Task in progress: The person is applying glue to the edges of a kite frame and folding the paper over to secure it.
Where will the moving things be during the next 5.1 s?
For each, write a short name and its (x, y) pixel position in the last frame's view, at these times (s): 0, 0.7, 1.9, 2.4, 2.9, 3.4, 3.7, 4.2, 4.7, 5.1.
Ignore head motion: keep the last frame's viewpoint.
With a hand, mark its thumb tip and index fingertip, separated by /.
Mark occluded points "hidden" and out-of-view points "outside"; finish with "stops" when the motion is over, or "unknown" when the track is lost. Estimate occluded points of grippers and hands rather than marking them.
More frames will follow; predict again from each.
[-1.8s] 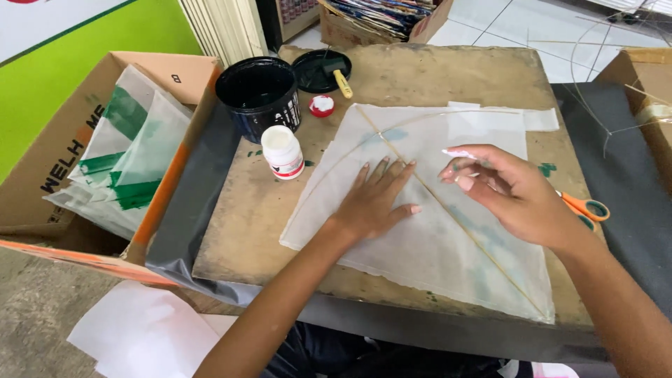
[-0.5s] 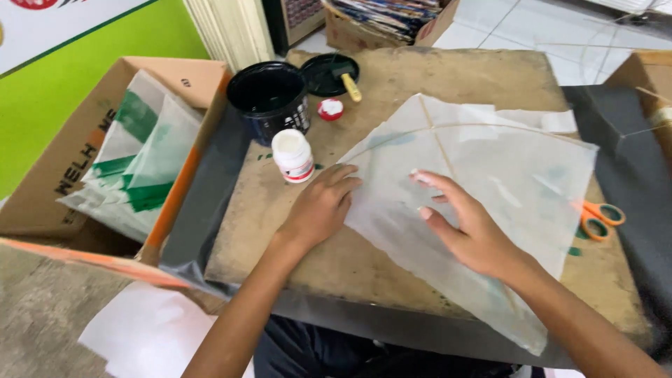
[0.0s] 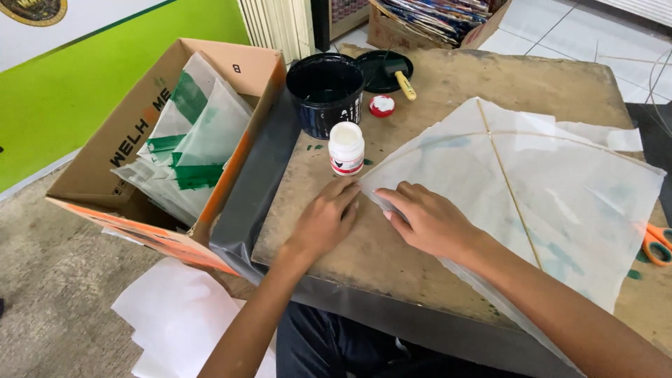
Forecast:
left hand: (355, 205)/(362, 187) (346, 208)/(354, 191) (344, 206)/(346, 189) (344, 210)/(345, 189) (342, 208)/(345, 185) (352, 211)/(358, 192) stops
right hand: (392, 214)/(376, 192) (377, 210)/(364, 187) (367, 220)/(363, 186) (362, 220)/(362, 191) (364, 220)/(358, 165) (382, 233)/(373, 196) (375, 236)/(374, 200) (389, 241)/(381, 201) (381, 257)/(384, 213) (395, 256)/(393, 210)

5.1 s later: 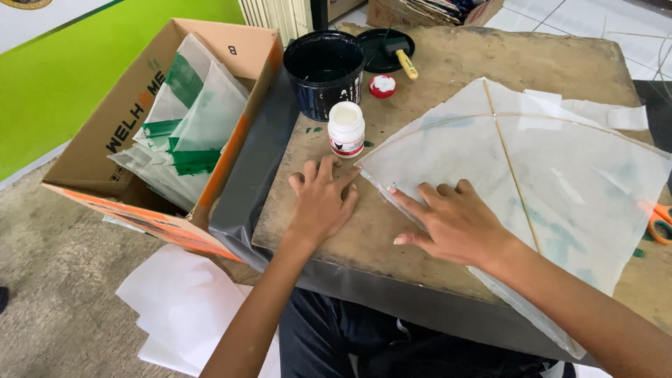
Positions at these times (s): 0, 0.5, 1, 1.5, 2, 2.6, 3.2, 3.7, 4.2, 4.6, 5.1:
left hand: (351, 190)/(355, 176) (351, 191)/(355, 176) (356, 180)/(361, 166) (352, 176)/(359, 163) (351, 175)/(359, 162) (348, 174)/(357, 160) (353, 188)/(359, 163) (368, 201)/(371, 172) (383, 204)/(395, 173) (386, 188)/(395, 148) (383, 186)/(393, 145)
right hand: (397, 238)/(394, 193) (391, 256)/(393, 213) (409, 232)/(402, 197) (405, 239)/(392, 207) (408, 238)/(394, 208) (407, 237)/(393, 209) (415, 232)/(399, 205) (427, 242)/(406, 207) (430, 253)/(414, 227) (410, 245)/(406, 202) (403, 268)/(403, 220)

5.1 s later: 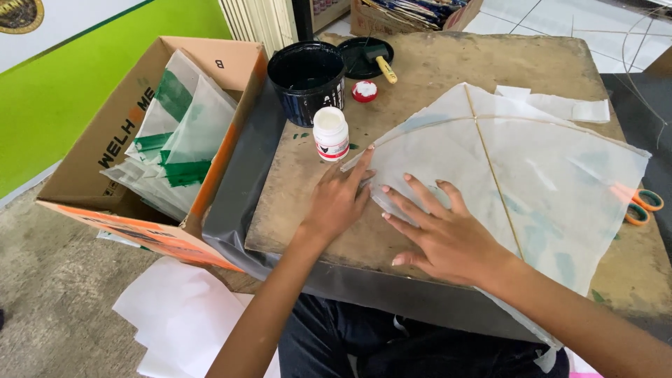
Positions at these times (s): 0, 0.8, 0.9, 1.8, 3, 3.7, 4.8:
white paper kite with bamboo frame: (494, 176) (496, 178) (496, 177) (489, 162) (489, 162) (489, 162) (499, 181)
white glue jar with red label: (331, 134) (331, 134) (331, 134) (331, 131) (345, 148) (321, 133) (323, 137)
left hand: (367, 187)/(374, 148) (365, 178)/(374, 147) (358, 173)/(367, 145) (340, 147)/(317, 111) (344, 164)/(333, 122) (312, 132)/(298, 109) (370, 195)/(380, 169)
right hand: (389, 264)/(388, 218) (436, 187)/(421, 157) (437, 164)/(426, 135) (330, 114)/(337, 127) (338, 144)/(339, 158) (388, 147)/(367, 131) (392, 254)/(387, 210)

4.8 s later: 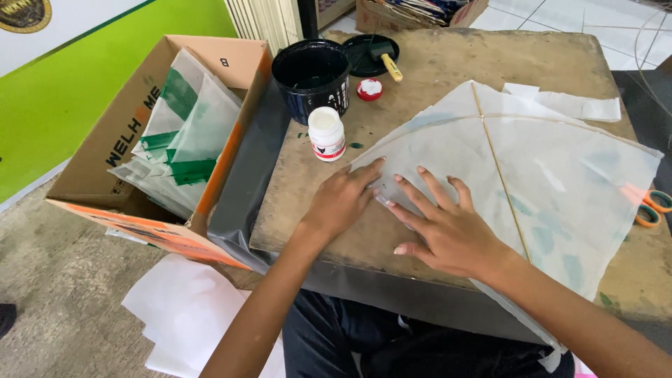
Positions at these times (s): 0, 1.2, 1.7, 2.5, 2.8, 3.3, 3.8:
left hand: (373, 192)/(382, 166) (369, 184)/(376, 162) (369, 186)/(375, 163) (401, 200)/(415, 174) (410, 223)/(426, 195) (414, 221)/(426, 191) (441, 247)/(452, 212)
right hand: (394, 251)/(389, 207) (412, 269)/(407, 236) (399, 255)/(394, 212) (434, 287)/(421, 234) (433, 294)/(424, 239) (495, 345)/(481, 283) (461, 321)/(455, 266)

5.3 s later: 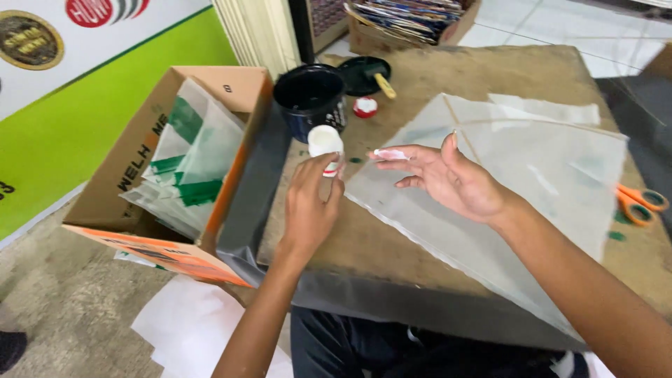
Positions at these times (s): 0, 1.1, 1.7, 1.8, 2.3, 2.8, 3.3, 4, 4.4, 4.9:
white paper kite with bamboo frame: (488, 184) (488, 184) (488, 184) (488, 184) (488, 184) (488, 184) (488, 184) (480, 179) (475, 176) (474, 176)
white glue jar with red label: (326, 150) (337, 159) (336, 158) (337, 158) (343, 161) (338, 160) (326, 152) stops
left hand: (337, 175)/(338, 155) (338, 165)/(325, 134) (340, 162)/(328, 136) (338, 162)/(327, 136) (344, 167)/(332, 138) (345, 167)/(325, 136) (326, 151)/(308, 125) (498, 253)/(507, 236) (481, 253)/(487, 229) (480, 253)/(482, 227)
right hand: (452, 131)/(379, 152) (315, 127)/(349, 168) (325, 129)/(340, 146) (326, 141)/(340, 149) (339, 138)/(352, 166) (360, 97)/(349, 142) (436, 125)/(396, 153) (529, 329)/(502, 287) (519, 342)/(498, 284) (556, 375)/(530, 308)

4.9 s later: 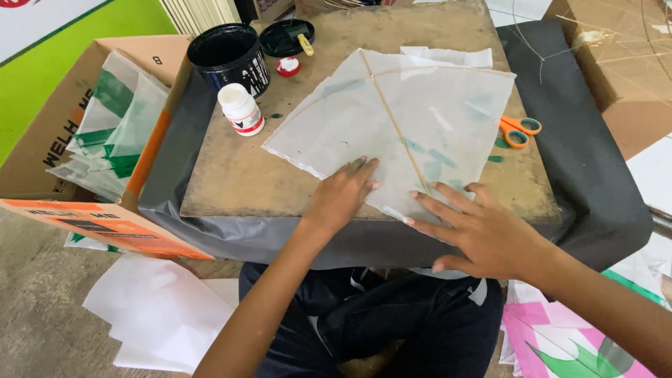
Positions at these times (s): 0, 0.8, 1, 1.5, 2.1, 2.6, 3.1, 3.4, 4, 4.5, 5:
white paper kite with bamboo frame: (397, 128) (398, 132) (395, 132) (402, 127) (403, 127) (402, 128) (401, 127) (402, 125) (398, 123) (397, 121) (419, 113)
left hand: (375, 184)/(378, 161) (381, 163)/(385, 142) (385, 162)/(392, 143) (392, 150)/(402, 131) (388, 143)/(398, 126) (405, 172)/(412, 151) (399, 171)/(408, 149) (413, 184)/(423, 161) (407, 183)/(416, 159) (416, 179)/(423, 154) (426, 164)/(437, 140)
right hand: (428, 272)/(410, 222) (430, 159)/(413, 139) (416, 148)/(406, 125) (410, 149)/(405, 123) (411, 145)/(408, 117) (428, 234)/(414, 188) (428, 267)/(417, 206) (426, 272)/(415, 207) (438, 286)/(426, 223) (453, 253)/(441, 189) (444, 232)/(439, 177)

